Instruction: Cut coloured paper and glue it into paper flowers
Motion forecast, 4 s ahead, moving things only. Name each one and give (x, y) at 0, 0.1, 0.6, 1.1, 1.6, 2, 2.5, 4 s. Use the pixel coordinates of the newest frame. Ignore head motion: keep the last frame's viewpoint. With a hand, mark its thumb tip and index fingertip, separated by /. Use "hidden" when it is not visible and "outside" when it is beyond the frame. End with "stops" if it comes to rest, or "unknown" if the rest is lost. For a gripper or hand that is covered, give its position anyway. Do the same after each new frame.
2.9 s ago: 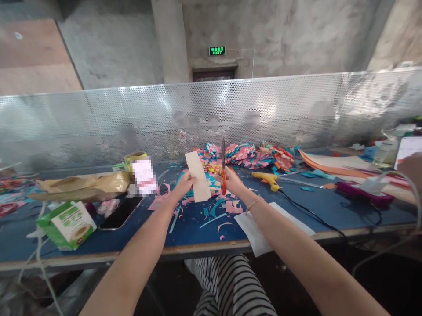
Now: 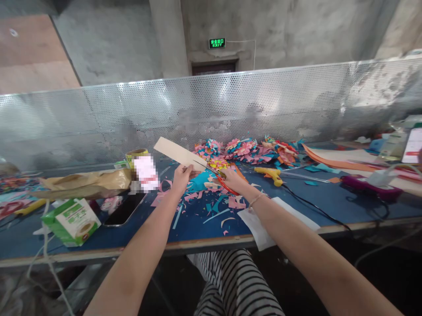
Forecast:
wide beige paper strip: (181, 154) (181, 155) (181, 155) (186, 156) (189, 159) (189, 158) (190, 158) (193, 160)

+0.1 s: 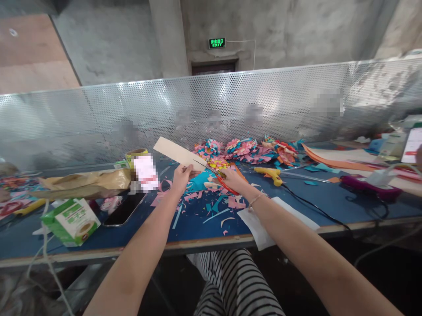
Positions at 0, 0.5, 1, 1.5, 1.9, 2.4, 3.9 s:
wide beige paper strip: (181, 154) (181, 155) (186, 156) (189, 158) (189, 157) (190, 158) (193, 160)

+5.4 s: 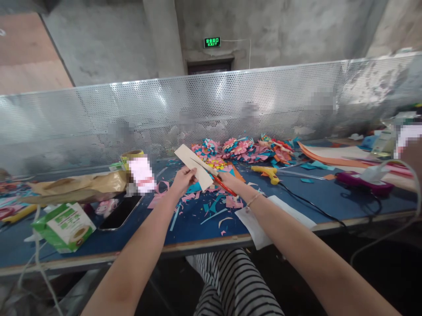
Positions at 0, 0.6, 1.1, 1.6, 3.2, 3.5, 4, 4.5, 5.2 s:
wide beige paper strip: (194, 167) (195, 167) (199, 171) (197, 170) (202, 172) (200, 172) (205, 179) (205, 179) (207, 182)

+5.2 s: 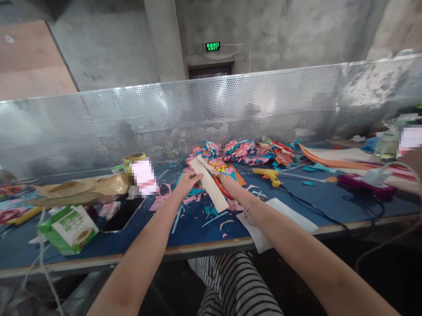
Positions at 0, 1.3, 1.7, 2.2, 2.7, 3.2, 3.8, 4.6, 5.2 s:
red and yellow scissors: (215, 178) (213, 178) (213, 178) (223, 170) (221, 179) (219, 170) (215, 173) stops
wide beige paper strip: (209, 184) (211, 188) (212, 193) (194, 185) (196, 190) stops
narrow beige paper strip: hidden hidden hidden hidden hidden (207, 175) (194, 157) (206, 158) (207, 156)
left hand: (205, 175)/(202, 179) (204, 174)/(203, 177) (207, 176)/(205, 180) (190, 173)/(190, 175) (191, 185)/(191, 176) (202, 175)/(199, 167) (182, 165)/(177, 164) (192, 167)/(189, 168) (195, 167)/(190, 168)
right hand: (217, 181)/(215, 179) (211, 185)/(210, 185) (213, 183)/(212, 183) (222, 173)/(223, 172) (223, 182)/(226, 178) (215, 178)/(219, 174) (212, 181)/(218, 175) (208, 181)/(214, 181) (210, 177)/(214, 180)

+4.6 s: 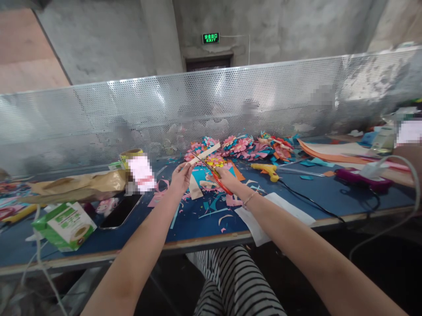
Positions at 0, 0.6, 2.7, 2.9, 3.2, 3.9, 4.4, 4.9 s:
red and yellow scissors: (212, 170) (214, 170) (236, 183) stops
narrow beige paper strip: (204, 154) (204, 152) (196, 163) (196, 166) (196, 169) stops
yellow hot glue gun: (266, 170) (266, 170) (266, 170) (266, 169) (266, 169) (245, 155) (223, 161) (222, 161)
left hand: (190, 163)/(187, 164) (193, 163)/(188, 164) (196, 168)/(190, 164) (195, 169)/(189, 166) (194, 171)/(190, 167) (195, 172)/(191, 168) stops
right hand: (206, 177)/(212, 177) (208, 173)/(213, 176) (252, 167)/(255, 162) unknown

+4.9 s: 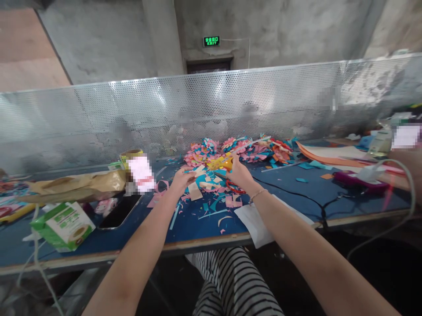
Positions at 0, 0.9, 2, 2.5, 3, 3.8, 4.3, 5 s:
narrow beige paper strip: (198, 171) (198, 172) (198, 172) (200, 174) (199, 176) (208, 173) (216, 165) (232, 158)
yellow hot glue gun: (223, 162) (224, 161) (223, 161) (224, 161) (235, 161) (265, 176) stops
pink paper flower with blue centre: hidden hidden hidden hidden hidden hidden (204, 182) (199, 165)
left hand: (198, 173)/(193, 169) (198, 174)/(193, 169) (199, 175)/(196, 173) (200, 176)/(196, 172) (200, 176)/(196, 172) (209, 177)/(203, 176) (208, 190)/(210, 178) (194, 162)/(193, 168)
right hand: (225, 171)/(228, 155) (226, 169)/(231, 152) (228, 169)/(229, 154) (230, 169)/(229, 154) (234, 168)/(239, 155) (212, 174)/(213, 175) (216, 169)/(219, 171) (230, 159)/(231, 160)

